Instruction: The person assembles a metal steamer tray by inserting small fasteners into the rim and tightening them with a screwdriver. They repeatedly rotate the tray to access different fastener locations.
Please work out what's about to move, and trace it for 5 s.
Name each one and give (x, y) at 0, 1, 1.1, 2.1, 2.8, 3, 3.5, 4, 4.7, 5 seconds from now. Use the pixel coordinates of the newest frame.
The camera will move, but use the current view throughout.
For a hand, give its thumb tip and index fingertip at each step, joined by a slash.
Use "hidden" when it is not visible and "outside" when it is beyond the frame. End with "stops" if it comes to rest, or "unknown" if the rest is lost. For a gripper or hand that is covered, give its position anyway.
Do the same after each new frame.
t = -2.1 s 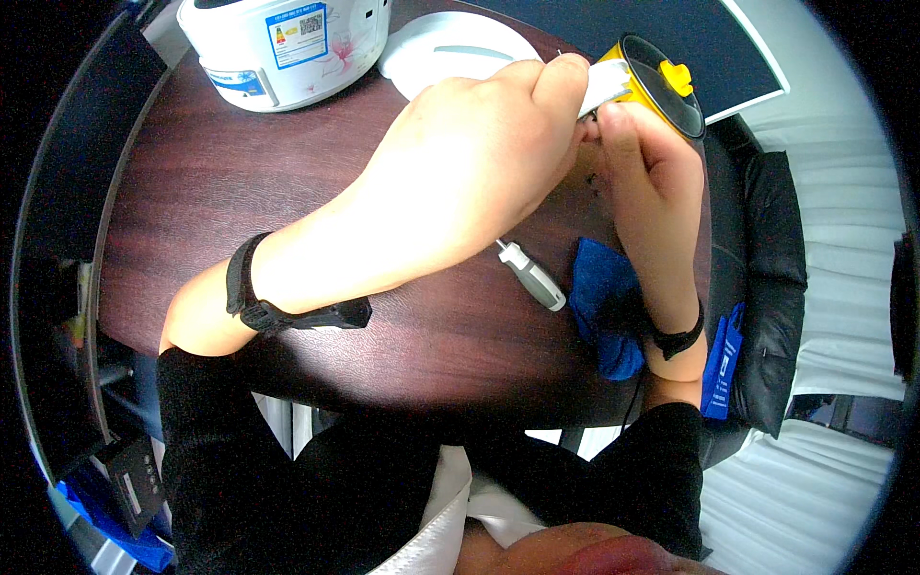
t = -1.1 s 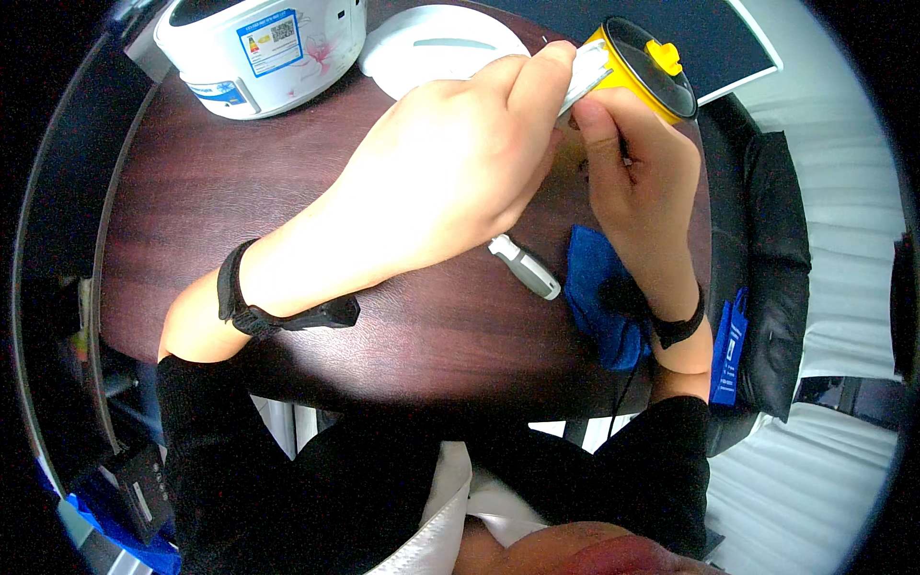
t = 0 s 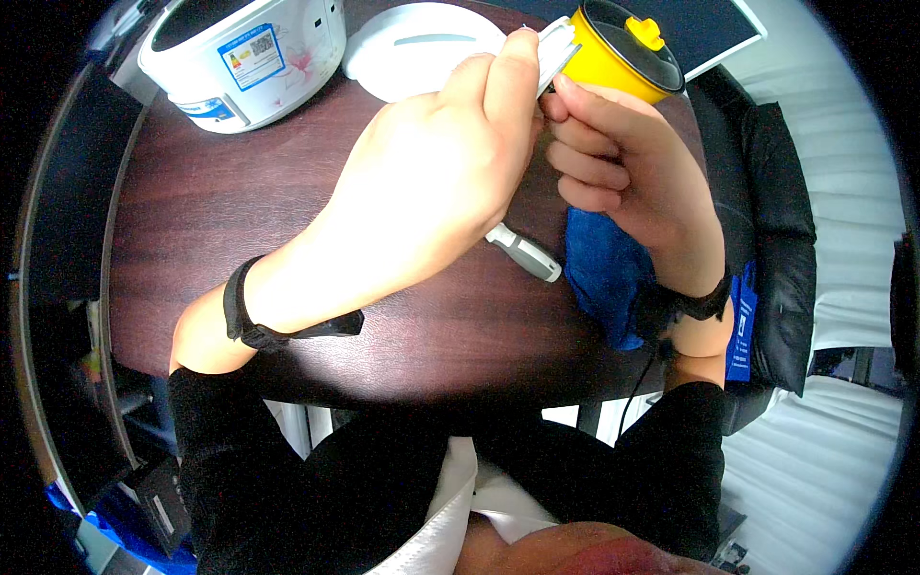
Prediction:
round metal steamer tray with white rim: (546, 65) (526, 91) (526, 91) (465, 86) (475, 93) (464, 90) (455, 84) (459, 85) (454, 93) (452, 97)
left hand: (514, 127)/(529, 41) (498, 99)/(510, 30) (495, 94)/(507, 27) (443, 38)/(409, 28) (460, 50)/(431, 20) (447, 39)/(418, 15) (444, 30)/(403, 24) (475, 48)/(434, 11) (481, 60)/(456, 11) (480, 65)/(456, 11)
right hand: (555, 103)/(556, 137) (584, 78)/(571, 98) (588, 73)/(584, 79) (565, 78)/(544, 57) (584, 122)/(604, 139) (574, 149)/(595, 163) (584, 158)/(594, 161) (538, 97)/(546, 91) (503, 70)/(514, 60) (511, 66)/(519, 52)

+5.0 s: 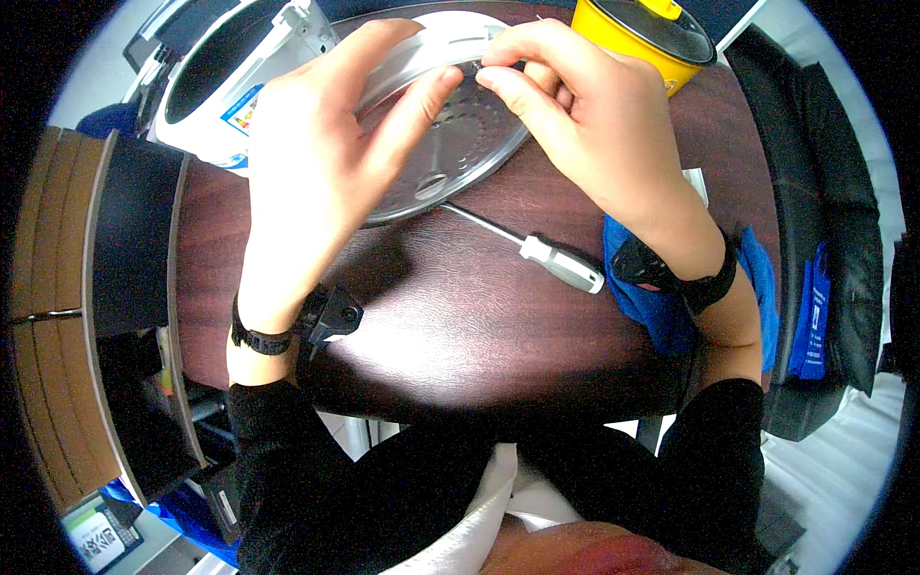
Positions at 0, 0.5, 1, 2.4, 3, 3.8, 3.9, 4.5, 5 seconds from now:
round metal steamer tray with white rim: (431, 126) (439, 119) (442, 118) (463, 115) (456, 105) (444, 118) stops
small dark screw: (477, 63) (486, 68) hidden (502, 52) (489, 60) hidden hidden hidden (498, 74)
left hand: (449, 88)/(412, 37) (460, 88)/(419, 43) (460, 86)/(416, 44) (447, 86)/(483, 45) (440, 100)/(454, 30) (457, 102)/(429, 62) (456, 103)/(426, 62) (468, 107)/(439, 62) (468, 107)/(438, 58)
right hand: (487, 78)/(491, 60) (494, 76)/(503, 64) (491, 75)/(495, 69) (501, 66)/(509, 53) (489, 82)/(513, 76) (484, 91)/(510, 89) (486, 89)/(512, 88) (494, 81)/(493, 91) (496, 96)/(514, 79)

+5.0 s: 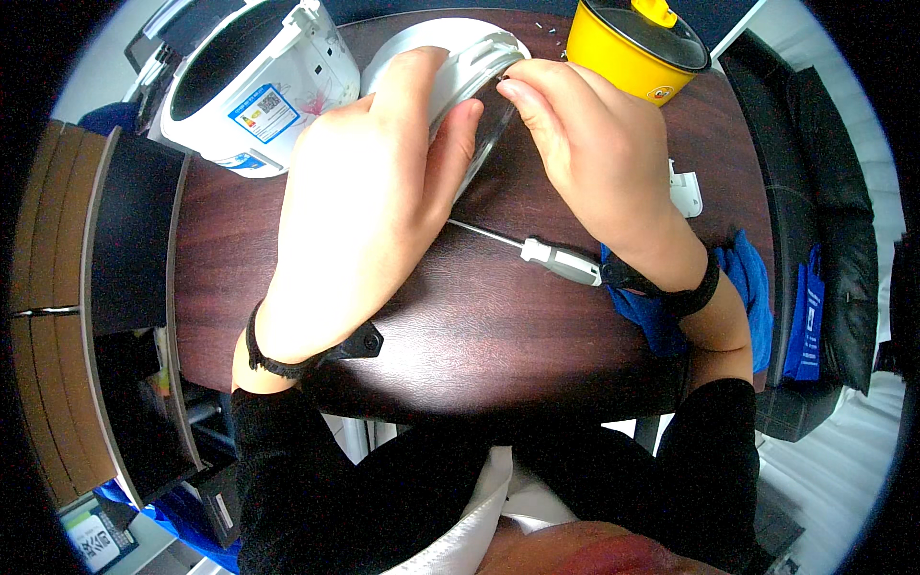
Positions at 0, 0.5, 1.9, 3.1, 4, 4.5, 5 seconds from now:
round metal steamer tray with white rim: (454, 115) (460, 114) (458, 121) (466, 141) (447, 132) (448, 136) (460, 140)
small dark screw: (502, 78) (501, 82) hidden hidden hidden (482, 83) hidden
left hand: (474, 108)/(445, 61) (477, 112)/(453, 64) (470, 116)/(445, 67) (466, 117)/(444, 67) (422, 98)/(412, 41) (427, 113)/(420, 59) (445, 119)/(437, 62)
right hand: (499, 99)/(516, 83) (501, 100)/(522, 96) (493, 100)/(506, 107) (492, 97)/(494, 75) (490, 90)/(500, 77) (482, 106)/(499, 91) (490, 103)/(511, 110)

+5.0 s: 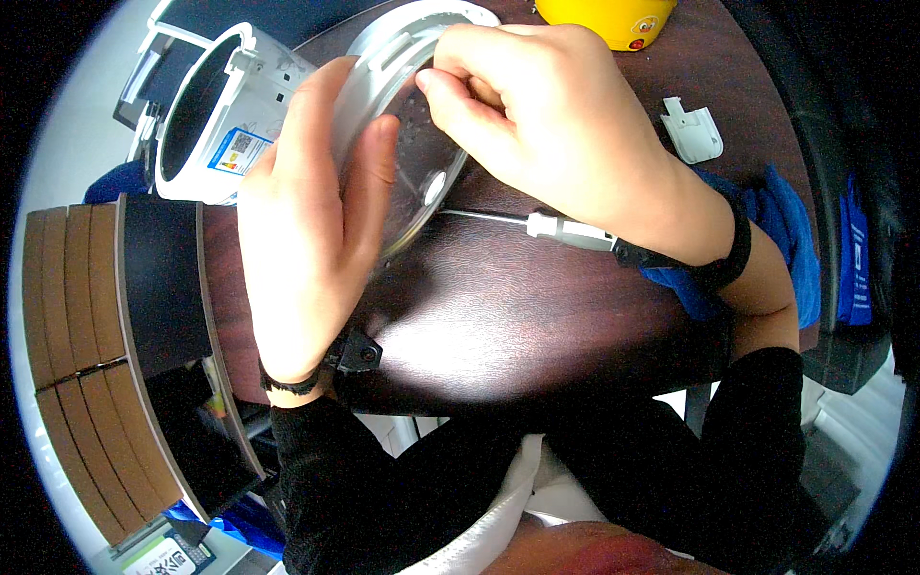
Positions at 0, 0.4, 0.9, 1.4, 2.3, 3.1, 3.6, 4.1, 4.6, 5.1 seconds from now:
round metal steamer tray with white rim: (402, 138) (405, 132) (411, 127) (405, 127) (407, 129) (407, 129) (409, 132) (410, 133) (420, 109) (394, 118)
left hand: (378, 123)/(353, 67) (395, 123)/(362, 66) (399, 121)/(365, 69) (394, 124)/(360, 71) (392, 124)/(356, 69) (394, 130)/(362, 73) (396, 131)/(366, 76) (400, 132)/(374, 78) (419, 141)/(387, 81) (386, 132)/(338, 63)
right hand: (423, 89)/(451, 88) (428, 93)/(464, 101) (428, 89)/(454, 91) (435, 96)/(448, 79) (437, 101)/(438, 67) (423, 82)/(439, 129) (435, 103)/(436, 73) (432, 89)/(437, 109) (438, 96)/(442, 120) (419, 90)/(431, 73)

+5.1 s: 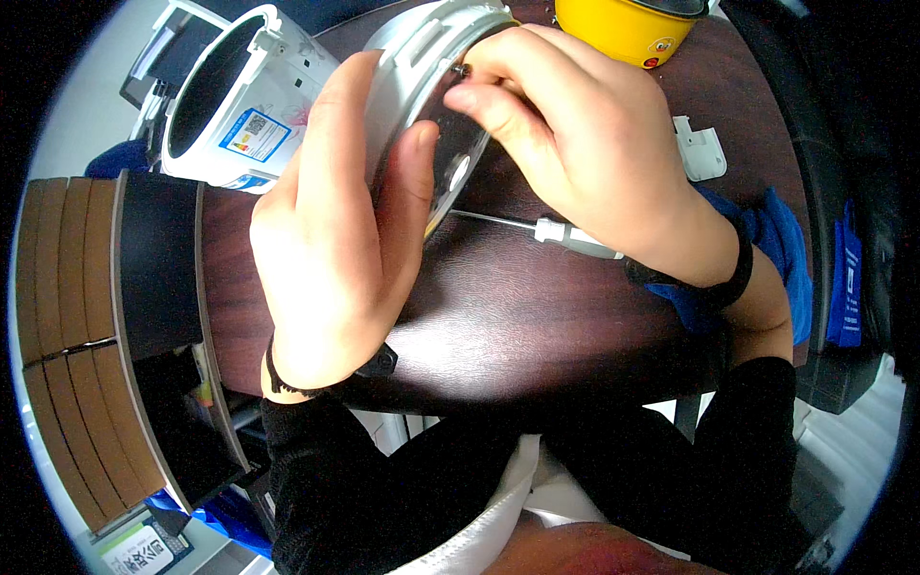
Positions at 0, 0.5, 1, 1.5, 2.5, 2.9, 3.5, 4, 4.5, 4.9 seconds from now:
round metal steamer tray with white rim: (431, 115) (449, 91) (439, 137) (455, 161) (449, 125) (450, 127) (479, 112) (470, 84) (457, 93) (449, 96)
small dark screw: (459, 69) (458, 66) (457, 63) (437, 86) (395, 142) (398, 160) (402, 180) (404, 193) (407, 199) (407, 202)
left hand: (421, 127)/(383, 53) (459, 137)/(402, 50) (390, 121)/(359, 55) (399, 150)/(390, 65) (417, 181)/(348, 103) (437, 246)/(351, 112) (453, 132)/(406, 87) (421, 86)/(395, 63) (404, 69)/(382, 52) (390, 75)/(367, 67)
right hand: (457, 91)/(468, 75) (491, 58)/(478, 130) (484, 75)/outside (455, 112)/outside (516, 129)/(515, 15) (522, 152)/(519, 40) (483, 107)/(468, 5) (537, 29)/outside (511, 38)/(520, 11) (501, 40)/(493, 12)

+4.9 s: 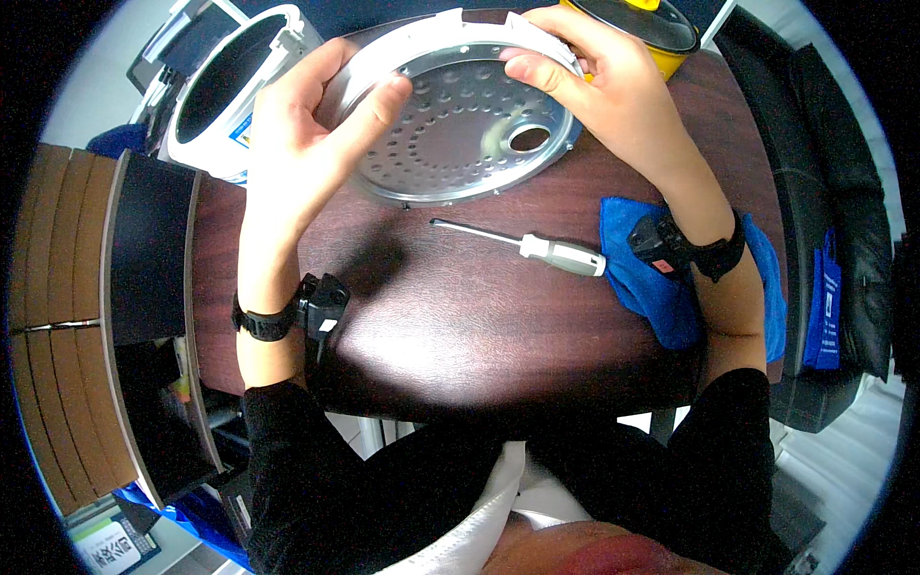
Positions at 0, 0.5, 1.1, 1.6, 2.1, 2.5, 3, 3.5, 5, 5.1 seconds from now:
round metal steamer tray with white rim: (454, 112) (456, 115) (451, 110) (450, 112) (451, 118) (451, 117) (449, 116) (441, 117) (382, 130) (394, 126)
small dark screw: (407, 206) (410, 210) (417, 211) (416, 210) (412, 213) (410, 212) (410, 211) (407, 218) (363, 206) (374, 202)
left hand: (404, 88)/(382, 78) (406, 85)/(390, 67) (384, 74)/(368, 68) (394, 79)/(380, 65) (401, 81)/(382, 64) (401, 80)/(382, 63) (403, 80)/(381, 63) (406, 86)/(375, 59) (347, 51)/(317, 47) (365, 45)/(335, 39)
right hand: (506, 66)/(501, 39) (523, 36)/(531, 11) (626, 132)/(622, 120) (598, 125)/(617, 137) (609, 123)/(613, 122) (607, 132)/(605, 121) (591, 133)/(598, 127) (591, 113)/(601, 112) (433, 220)/(444, 199) (438, 217)/(449, 198)

